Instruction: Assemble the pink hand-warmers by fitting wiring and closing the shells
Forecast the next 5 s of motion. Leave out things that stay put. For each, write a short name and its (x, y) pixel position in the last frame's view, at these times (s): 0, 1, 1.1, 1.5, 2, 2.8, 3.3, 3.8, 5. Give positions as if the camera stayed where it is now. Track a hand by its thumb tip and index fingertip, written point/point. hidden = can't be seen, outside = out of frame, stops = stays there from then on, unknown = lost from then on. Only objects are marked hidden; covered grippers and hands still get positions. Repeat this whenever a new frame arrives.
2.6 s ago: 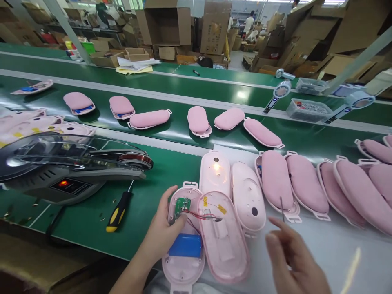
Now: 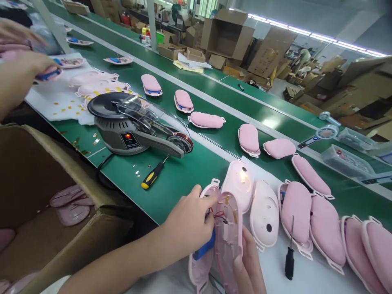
pink hand-warmer: (216, 241) (220, 241) (219, 241) (217, 242) (222, 237) (214, 239) (232, 230) (230, 222) (224, 254)
left hand: (206, 212)/(219, 209) (222, 217)/(224, 193) (216, 214)/(225, 193) (207, 195)/(224, 190) (202, 194)/(222, 188) (218, 215)/(218, 186) (244, 246)/(245, 206) (249, 242)/(250, 202) (242, 201)/(259, 235)
right hand: (238, 250)/(233, 221) (225, 245)/(237, 221) (224, 244)/(235, 221) (219, 245)/(229, 217) (225, 244)/(231, 217) (211, 250)/(221, 218) unknown

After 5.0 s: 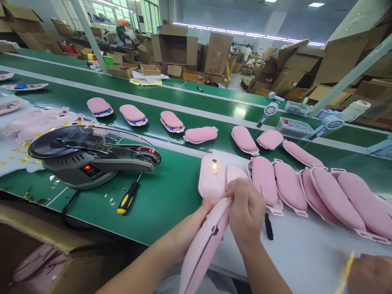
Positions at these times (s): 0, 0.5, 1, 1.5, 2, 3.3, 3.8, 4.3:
pink hand-warmer: (205, 245) (194, 245) (191, 229) (208, 213) (205, 209) (249, 134) stops
pink hand-warmer: (201, 135) (201, 135) (201, 135) (201, 135) (201, 135) (218, 140) (226, 137) (192, 192)
right hand: (242, 184)/(226, 207) (192, 236)/(190, 265) (208, 213)/(205, 193) (217, 219)/(215, 207) (216, 212)/(212, 204) (225, 129)/(231, 127) (220, 127)/(226, 125) (177, 206)/(185, 179)

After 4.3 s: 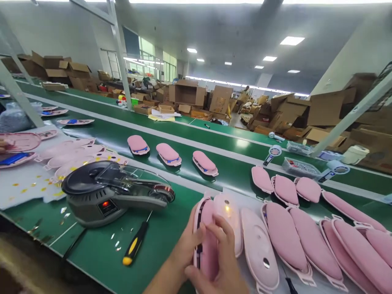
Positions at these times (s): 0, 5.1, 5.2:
pink hand-warmer: (207, 241) outside outside
left hand: (201, 219)/(207, 200) outside/(202, 245) outside/(204, 248)

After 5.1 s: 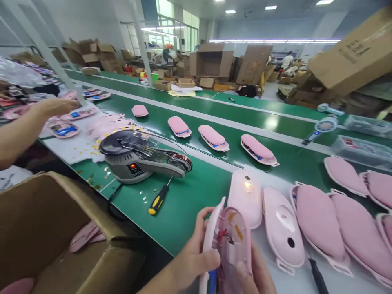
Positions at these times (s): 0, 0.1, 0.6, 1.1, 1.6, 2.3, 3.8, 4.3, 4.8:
pink hand-warmer: (227, 253) (227, 256) (221, 266) (222, 272) (221, 279) (225, 280) hidden hidden (287, 275)
left hand: (217, 256)/(216, 210) (218, 262)/(218, 212) (215, 247)/(217, 211) (210, 249)/(222, 256) (223, 261)/(217, 211) (215, 242)/(222, 210) unknown

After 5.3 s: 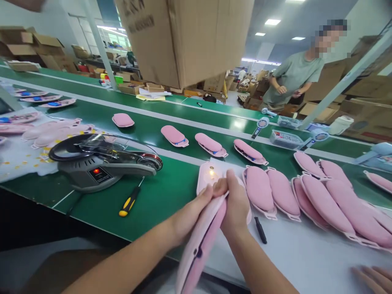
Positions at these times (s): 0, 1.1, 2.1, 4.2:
pink hand-warmer: (202, 243) (218, 241) (220, 241) (255, 148)
pink hand-warmer: (210, 145) (210, 145) (210, 145) (185, 176)
left hand: (214, 185)/(232, 211) (203, 241)/(211, 232) (212, 229)/(219, 223) (179, 178)/(194, 165)
right hand: (234, 170)/(220, 199) (224, 239)/(226, 224) (239, 253)/(230, 231) (177, 202)/(191, 168)

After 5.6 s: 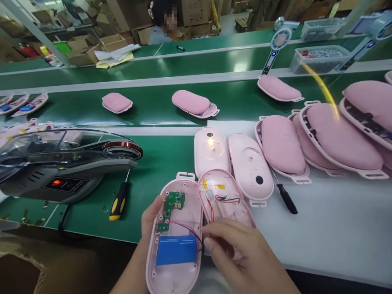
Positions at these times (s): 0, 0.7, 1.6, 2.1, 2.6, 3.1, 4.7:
pink hand-warmer: (197, 233) (192, 231) (194, 231) (205, 225) (194, 232) (190, 237) hidden
small black screwdriver: (285, 197) (285, 197) (285, 197) (285, 197) (285, 197) (285, 197) (256, 260)
left hand: (166, 196)/(200, 195) (171, 204)/(192, 198) unknown
right hand: (209, 242)/(197, 240) (193, 210)/(189, 226) (198, 218)/(196, 225) (235, 208)/(225, 192) (199, 210)/(195, 222) (195, 221)/(199, 239) (246, 265)/(239, 249)

